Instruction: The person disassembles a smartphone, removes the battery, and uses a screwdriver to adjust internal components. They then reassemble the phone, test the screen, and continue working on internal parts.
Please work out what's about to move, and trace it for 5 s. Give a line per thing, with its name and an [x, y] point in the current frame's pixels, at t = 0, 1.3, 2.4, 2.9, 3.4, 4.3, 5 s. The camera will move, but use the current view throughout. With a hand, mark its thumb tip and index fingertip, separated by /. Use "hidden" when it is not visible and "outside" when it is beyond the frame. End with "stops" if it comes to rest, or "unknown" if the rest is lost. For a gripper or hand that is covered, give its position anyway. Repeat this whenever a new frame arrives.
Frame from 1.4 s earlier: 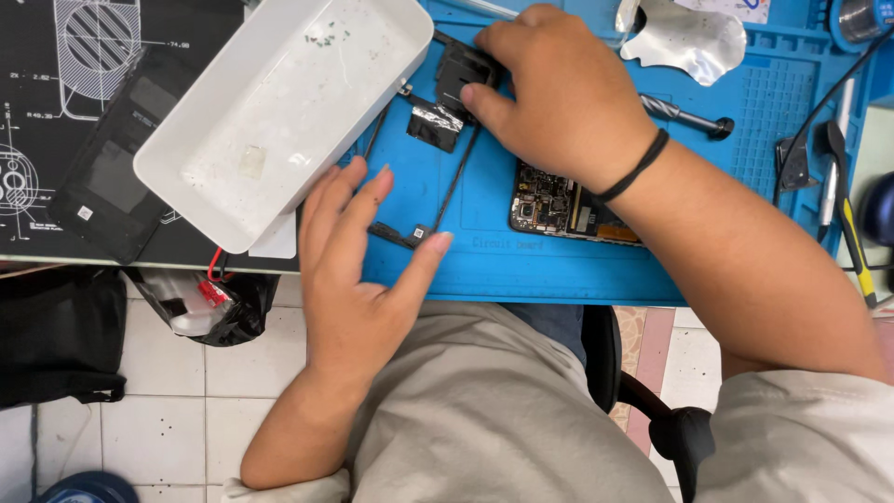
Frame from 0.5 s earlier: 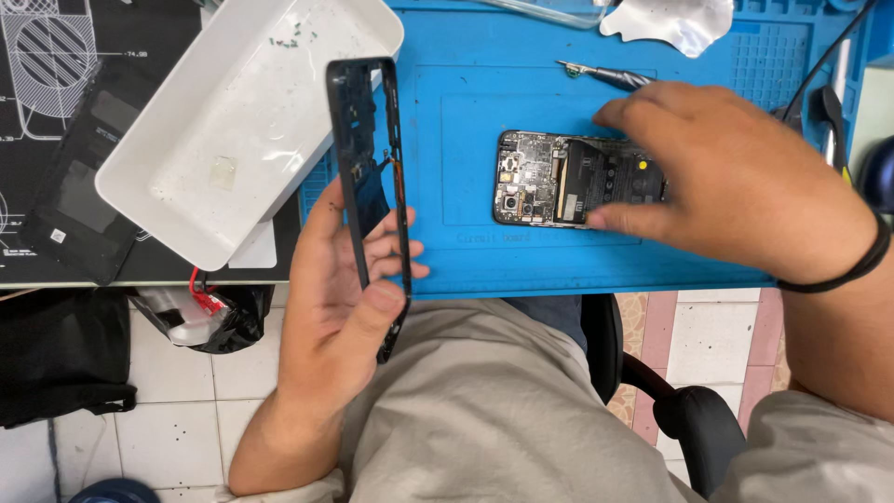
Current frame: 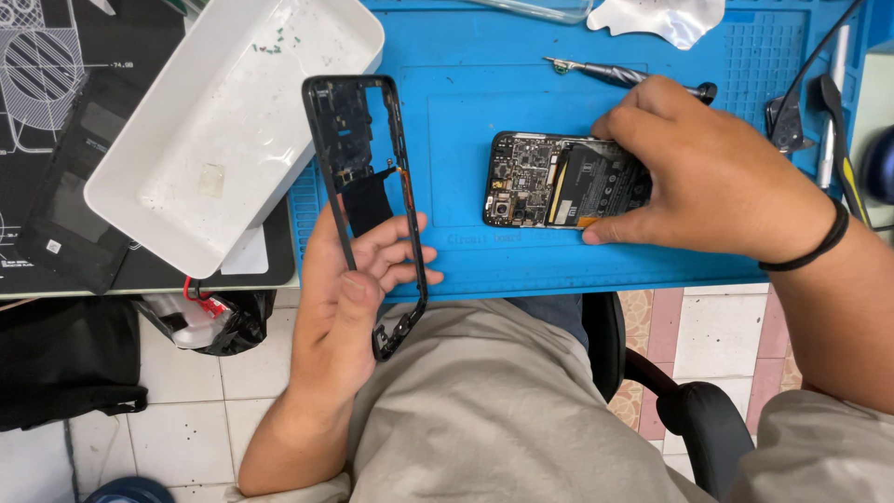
black phone midframe: [367, 212] [422, 205] [409, 192] stops
opened smartphone with battery: [580, 183] [638, 213] [542, 194] [542, 194] [546, 198] [541, 192] [538, 191]
silver craft knife: [831, 109] [831, 109] [831, 109] [817, 143] [777, 142] [663, 140] [657, 137]
left hand: [350, 279]/[352, 182] [426, 232]/[401, 152] [488, 323]/[438, 236] [574, 282]/[530, 210] [569, 282]/[535, 223] [567, 274]/[532, 215] [566, 272]/[531, 216]
right hand: [598, 239]/[598, 135] [651, 318]/[673, 177] [797, 165]/[806, 164] [828, 180]/[831, 160] unknown

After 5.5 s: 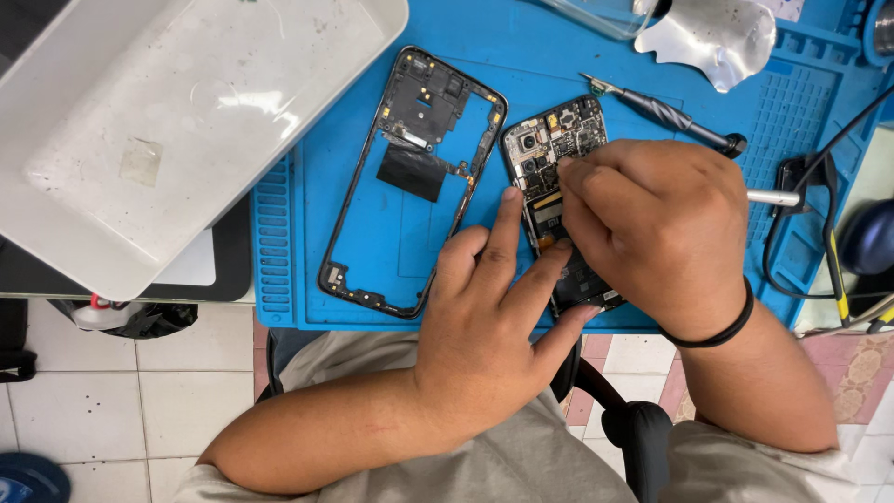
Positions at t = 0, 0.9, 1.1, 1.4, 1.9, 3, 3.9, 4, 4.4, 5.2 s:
black phone midframe: [413, 183] [413, 183] [413, 183] [413, 183] [413, 183] [413, 183] [430, 189] [428, 191] [468, 199] [417, 252]
silver craft knife: [763, 197] [785, 201] [788, 200] [787, 211] [793, 211] [806, 217] outside stops
left hand: [588, 312]/[563, 243] [588, 314]/[564, 245] [588, 314]/[564, 246] [589, 313]/[563, 245] [590, 311]/[565, 246] [585, 365]/[564, 299] [456, 291]/[409, 193] [462, 293]/[407, 205] [468, 334]/[396, 273] [463, 373]/[429, 205]
right hand: [563, 177]/[570, 180] [567, 179]/[572, 178] [569, 189]/[573, 184] [569, 184]/[574, 182] [575, 191]/[577, 183] [794, 224]/[811, 211] [515, 309]/[522, 283] [485, 299]/[491, 275] [520, 271]/[540, 240] [575, 280]/[691, 205]

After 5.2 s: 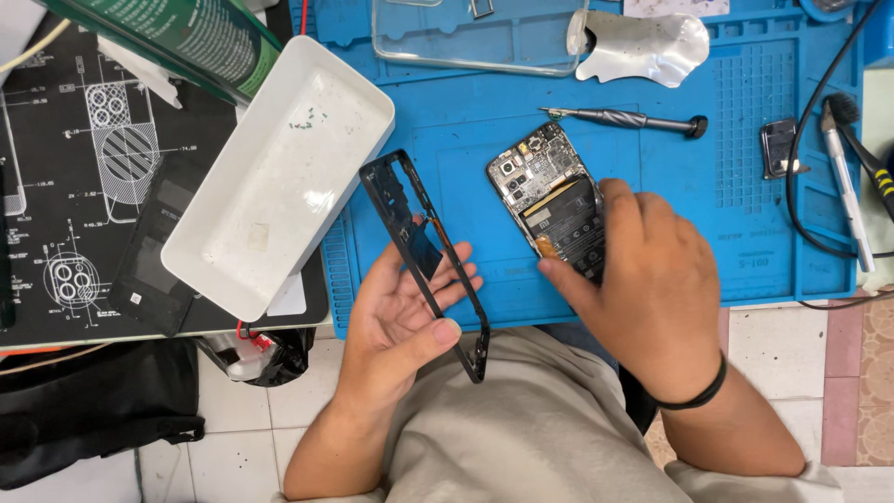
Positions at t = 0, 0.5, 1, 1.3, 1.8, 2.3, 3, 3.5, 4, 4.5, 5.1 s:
black phone midframe: [426, 263] [447, 265] [473, 254] [488, 231] [515, 227] [498, 215] [566, 219] [573, 221] [568, 208] [566, 216] [561, 211]
opened smartphone with battery: [559, 212] [568, 216] [520, 226] [516, 217] [519, 225] [513, 211] [572, 216] [580, 219] [575, 207] [571, 215] [566, 209]
left hand: [452, 329]/[421, 223] [477, 343]/[453, 226] [507, 336]/[477, 210] [522, 321]/[463, 185] [538, 328]/[480, 193] [524, 304]/[476, 175] [528, 291]/[541, 219] [526, 292]/[559, 222] [535, 289]/[557, 219] [548, 288]/[569, 242] [546, 283]/[563, 242]
right hand: [547, 261]/[607, 181] [591, 240]/[593, 203] [541, 272]/[553, 224] [530, 275]/[530, 217] [548, 281]/[519, 220] [550, 287]/[508, 223] [574, 247]/[606, 182] [603, 239]/[609, 200] [612, 237]/[687, 196] [611, 258]/[720, 236] [618, 255]/[674, 235]

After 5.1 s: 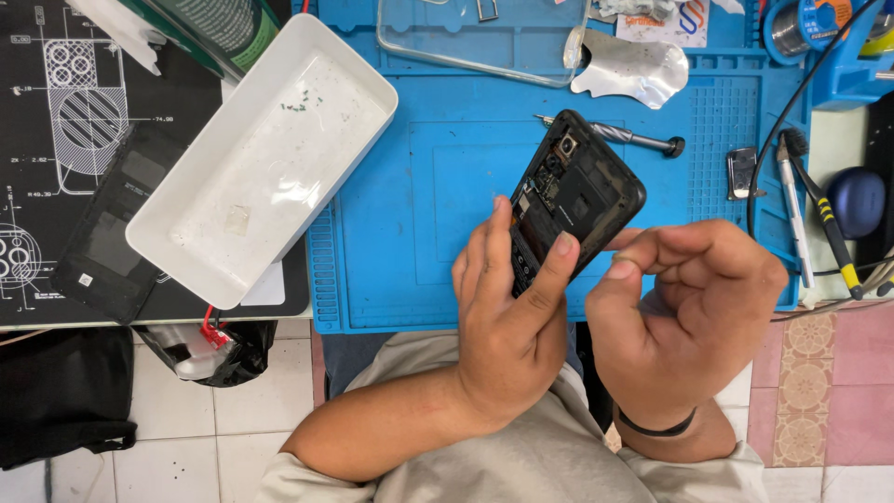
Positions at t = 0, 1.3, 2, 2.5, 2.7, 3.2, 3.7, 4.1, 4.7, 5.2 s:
black phone midframe: [567, 214] [565, 273] [569, 234] [566, 235] [560, 234] [537, 209] [509, 182] [494, 169] [492, 152] [512, 169]
opened smartphone with battery: [567, 214] [565, 273] [569, 234] [566, 235] [560, 234] [537, 209] [509, 182] [494, 169] [492, 152] [512, 169]
left hand: [550, 284]/[575, 242] [523, 302]/[537, 234] [527, 263]/[539, 179] [525, 262]/[540, 180] [521, 255]/[533, 177] [512, 231]/[513, 156] [490, 213]/[483, 139] [476, 201]/[465, 125] [470, 182]/[456, 101] [490, 195]/[483, 120]
right hand: [625, 258]/[682, 238] [664, 256]/[672, 210] [677, 143]/[677, 92] [610, 207]/[676, 206] [599, 205]/[662, 217] [548, 244]/[610, 252] [521, 254]/[583, 275] [515, 271]/[577, 289] [522, 284]/[570, 299] [536, 280]/[586, 298]

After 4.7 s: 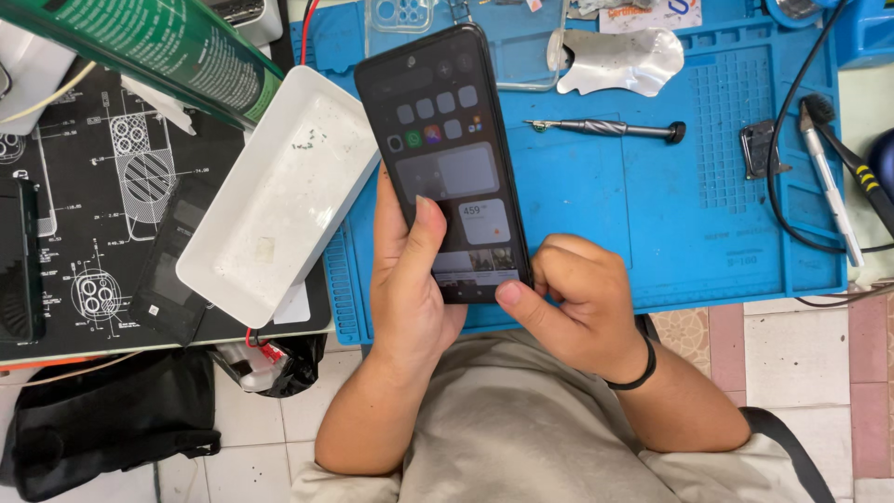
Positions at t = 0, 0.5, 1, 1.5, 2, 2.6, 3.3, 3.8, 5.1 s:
black phone midframe: [450, 170] [470, 184] [474, 188] [465, 184] [447, 223] [439, 214] [437, 220] [468, 205] [568, 289]
opened smartphone with battery: [450, 170] [470, 184] [474, 188] [465, 184] [447, 223] [439, 214] [437, 220] [468, 205] [568, 289]
left hand: [422, 200]/[413, 130] [445, 210]/[441, 143] [449, 215]/[446, 146] [434, 213]/[435, 147] [511, 276]/[451, 175] [496, 249]/[445, 181] [478, 259]/[475, 171] [504, 229]/[462, 199] [571, 348]/[554, 266]
right hand: [499, 290]/[550, 301] [510, 285]/[564, 299] [506, 287]/[562, 301] [497, 302]/[541, 293] [501, 294]/[534, 285] [500, 291]/[543, 282] [567, 267]/[529, 279] [559, 284]/[561, 308] [661, 238]/[613, 242]

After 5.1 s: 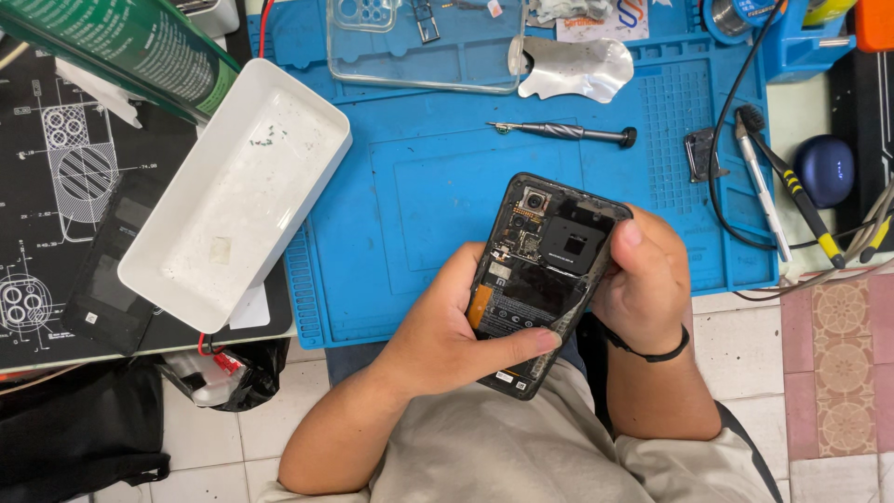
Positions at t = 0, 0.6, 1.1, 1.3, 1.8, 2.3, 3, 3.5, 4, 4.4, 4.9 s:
black phone midframe: [542, 284] [547, 286] [545, 284] [538, 280] [513, 263] [516, 261] [522, 258] [465, 214] [471, 200] [504, 242] [484, 289]
opened smartphone with battery: [542, 284] [547, 286] [545, 284] [538, 280] [513, 263] [516, 261] [522, 258] [465, 214] [471, 200] [502, 242] [484, 289]
left hand: [546, 343]/[528, 261] [551, 341]/[532, 263] [546, 345]/[529, 260] [545, 339]/[525, 256] [522, 299]/[496, 243] [523, 298]/[498, 245] [526, 296]/[503, 247] [486, 245]/[457, 206] [448, 241]/[468, 196] [460, 283]/[437, 206] [430, 269]/[393, 224]
right hand: [631, 232]/[585, 236] [591, 243]/[590, 231] [643, 233]/[597, 234] [610, 243]/[573, 229] [564, 268]/[566, 286] [571, 285]/[526, 263] [577, 257]/[527, 236] [534, 291]/[532, 300] [510, 277]/[525, 227] [531, 327]/[483, 238] [540, 333]/[470, 275]

